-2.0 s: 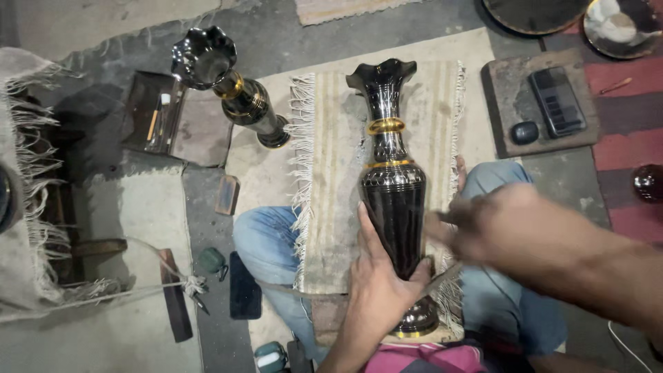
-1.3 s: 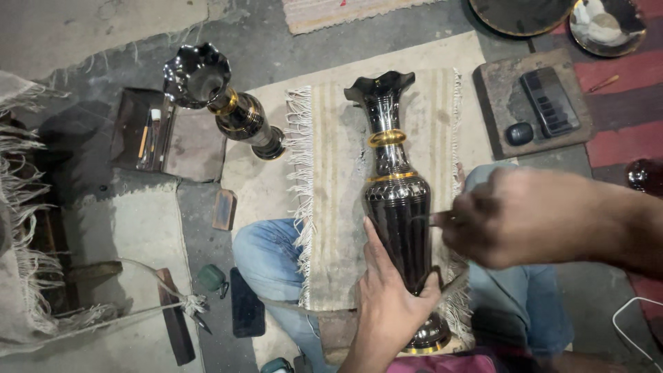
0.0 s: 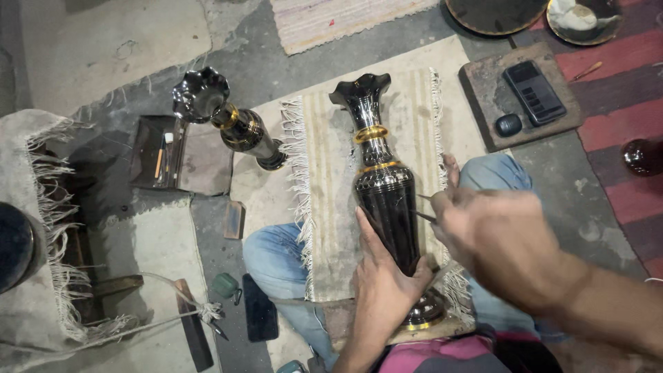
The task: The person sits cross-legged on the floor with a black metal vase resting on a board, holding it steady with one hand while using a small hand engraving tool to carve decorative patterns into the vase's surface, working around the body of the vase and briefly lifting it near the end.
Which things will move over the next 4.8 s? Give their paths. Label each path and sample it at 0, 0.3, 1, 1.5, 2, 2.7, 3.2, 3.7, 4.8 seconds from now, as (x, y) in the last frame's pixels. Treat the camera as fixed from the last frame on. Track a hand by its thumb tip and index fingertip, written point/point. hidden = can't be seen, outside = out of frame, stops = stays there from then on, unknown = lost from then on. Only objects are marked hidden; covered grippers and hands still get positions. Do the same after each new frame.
black metal vase with gold bands: (385, 199) (385, 200) (381, 201) (371, 204) (374, 201) (380, 199) (384, 201) stops
two-pronged metal engraving divider: (439, 213) (420, 223) (441, 213) (464, 218) (446, 228) (447, 225) (454, 232) (458, 233) (434, 205)
left hand: (427, 262)/(348, 211) (429, 259)/(348, 210) (419, 261)/(342, 212) (406, 250)/(337, 199) (409, 247)/(332, 201) (409, 249)/(339, 207) (423, 269)/(406, 217) (427, 268)/(410, 216) (423, 269)/(390, 213)
right hand: (446, 227)/(448, 211) (426, 255)/(420, 235) (480, 219)/(453, 214) (462, 229)/(454, 200) (443, 240)/(438, 213) (443, 237)/(439, 206) (448, 243)/(445, 212) (453, 244)/(451, 213) (435, 223)/(429, 196)

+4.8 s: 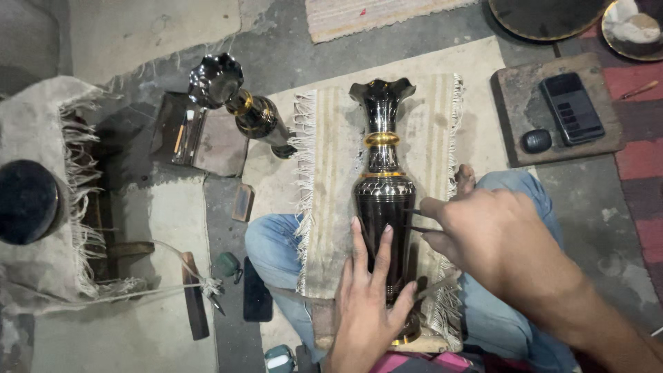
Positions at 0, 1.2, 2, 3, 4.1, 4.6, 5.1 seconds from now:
two-pronged metal engraving divider: (433, 223) (440, 225) (413, 228) (423, 219) (402, 238) (439, 210) (441, 241)
left hand: (414, 286)/(386, 224) (417, 277)/(404, 219) (417, 277)/(345, 214) (421, 272)/(391, 216) (421, 286)/(356, 229) (419, 280)/(356, 231) (413, 286)/(351, 228)
right hand: (431, 242)/(429, 213) (431, 243)/(433, 211) (440, 256)/(417, 230) (461, 239)/(428, 215) (437, 277)/(443, 272) (470, 219)/(433, 206) (443, 261)/(444, 240)

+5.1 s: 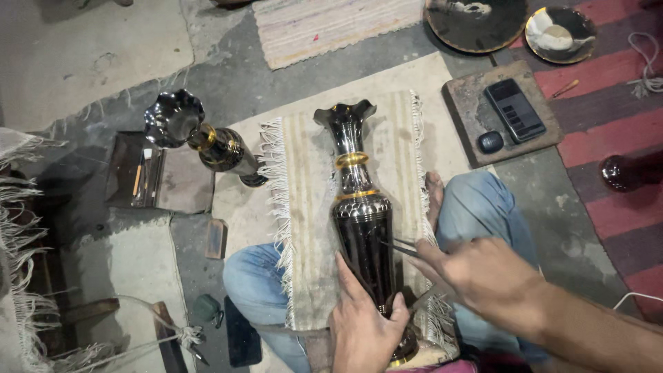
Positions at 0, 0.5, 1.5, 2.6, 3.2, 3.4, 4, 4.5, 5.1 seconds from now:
two-pronged metal engraving divider: (420, 251) (406, 233) (413, 243) (423, 268) (428, 265) (430, 265) (428, 258) (425, 240) (430, 247)
left hand: (400, 299)/(331, 249) (402, 294)/(331, 249) (396, 294)/(326, 254) (380, 280)/(336, 228) (398, 297)/(378, 246) (400, 296)/(380, 245) (406, 297)/(385, 243) (411, 287)/(385, 236) (410, 290)/(387, 238)
right hand: (425, 271)/(422, 249) (417, 271)/(416, 243) (449, 262)/(416, 253) (418, 281)/(411, 252) (420, 274)/(420, 246) (425, 275)/(424, 245) (426, 275)/(419, 244) (424, 257)/(415, 227) (433, 278)/(424, 236)

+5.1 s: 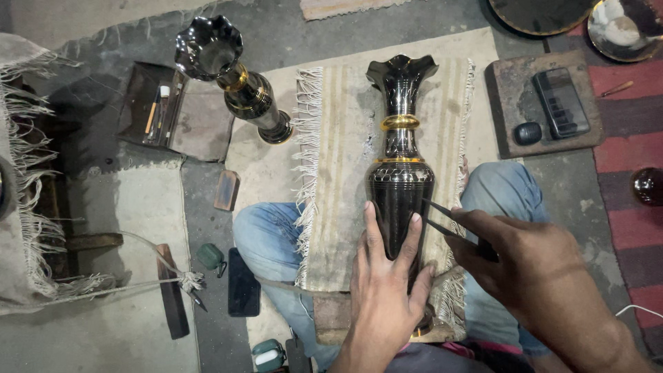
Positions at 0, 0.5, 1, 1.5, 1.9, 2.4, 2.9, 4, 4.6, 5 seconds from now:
black metal vase with gold bands: (400, 193) (401, 193) (405, 191) (404, 191) (405, 192) (401, 188) (398, 182) (392, 198) (385, 187) (387, 188)
two-pronged metal engraving divider: (461, 229) (454, 219) hidden hidden hidden (460, 218) (438, 207) (440, 223) (462, 262) (459, 272)
left hand: (431, 269)/(418, 213) (433, 268)/(418, 213) (429, 279)/(364, 215) (433, 288)/(365, 216) (432, 271)/(366, 217) (424, 270)/(361, 211) (427, 261)/(361, 202) (417, 279)/(354, 222) (416, 270)/(350, 221) (415, 268)/(345, 210)
right hand: (459, 260)/(456, 216) (452, 238)/(450, 209) (446, 250)/(431, 242) (446, 251)/(456, 247) (448, 210)/(458, 204) (469, 243)/(453, 209) (437, 214)/(464, 219) (489, 247)/(455, 232) (457, 269)/(460, 241) (451, 283)/(458, 252)

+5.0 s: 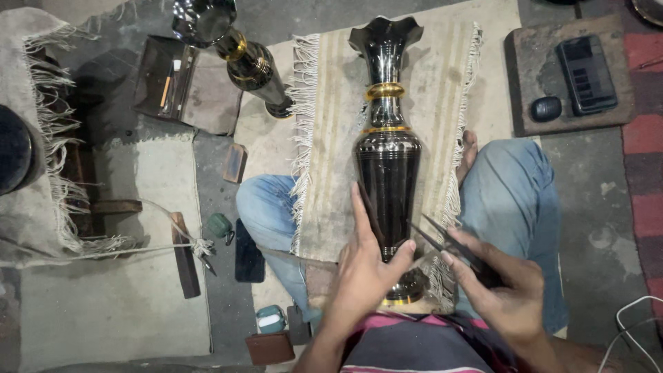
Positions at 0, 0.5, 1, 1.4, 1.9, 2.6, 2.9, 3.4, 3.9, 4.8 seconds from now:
black metal vase with gold bands: (387, 163) (389, 166) (388, 168) (387, 169) (389, 167) (390, 167) (392, 167) (395, 172) (399, 175) (397, 169)
two-pronged metal engraving divider: (458, 251) (456, 267) (453, 267) (452, 266) (436, 254) (439, 261) (425, 229) (442, 243) (421, 254) (454, 233)
left hand: (412, 244)/(345, 184) (417, 287)/(404, 233) (418, 293)/(405, 238) (418, 295)/(405, 240) (396, 282)/(359, 220) (404, 261)/(393, 209) (411, 260)/(349, 196) (418, 265)/(352, 200) (419, 273)/(354, 203) (430, 282)/(353, 198)
right hand: (450, 261)/(458, 231) (447, 276)/(457, 243) (442, 277)/(451, 245) (443, 282)/(451, 246) (462, 284)/(439, 250) (463, 305)/(434, 260) (464, 264)/(433, 227) (494, 278)/(448, 236) (460, 279)/(461, 269) (474, 262)/(444, 224)

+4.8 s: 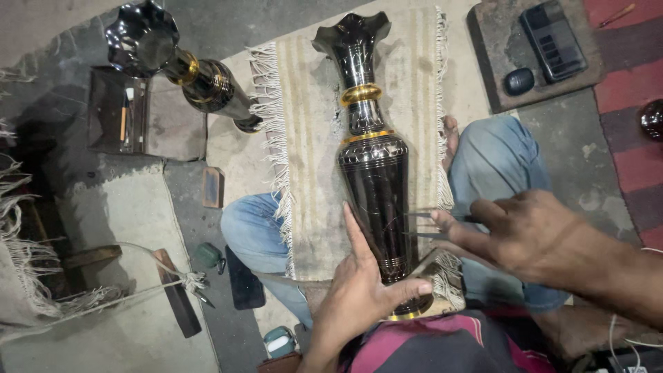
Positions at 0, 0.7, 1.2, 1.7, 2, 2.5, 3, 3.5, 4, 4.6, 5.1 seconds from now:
black metal vase with gold bands: (375, 169) (371, 164) (375, 164) (372, 166) (365, 167) (360, 170) (361, 171) (368, 173) (369, 171) (372, 169) (378, 165)
two-pronged metal engraving divider: (443, 225) (431, 232) (429, 233) (427, 234) (439, 226) (446, 240) (445, 258) (448, 266) (425, 248) (422, 246) (429, 230)
left hand: (428, 281)/(336, 205) (415, 271)/(329, 201) (403, 247)/(337, 197) (411, 274)/(334, 203) (398, 263)/(354, 194) (401, 249)/(318, 186) (405, 276)/(364, 222) (422, 303)/(392, 242) (399, 287)/(363, 232) (392, 264)/(395, 225) (420, 259)/(340, 203)
right hand: (469, 251)/(432, 217) (439, 243)/(453, 236) (408, 296)/(402, 249) (488, 269)/(453, 247) (480, 260)/(437, 237) (442, 250)/(438, 222) (445, 272)/(440, 238) (444, 280)/(445, 245) (451, 280)/(431, 240) (470, 300)/(448, 269) (476, 270)/(424, 231)

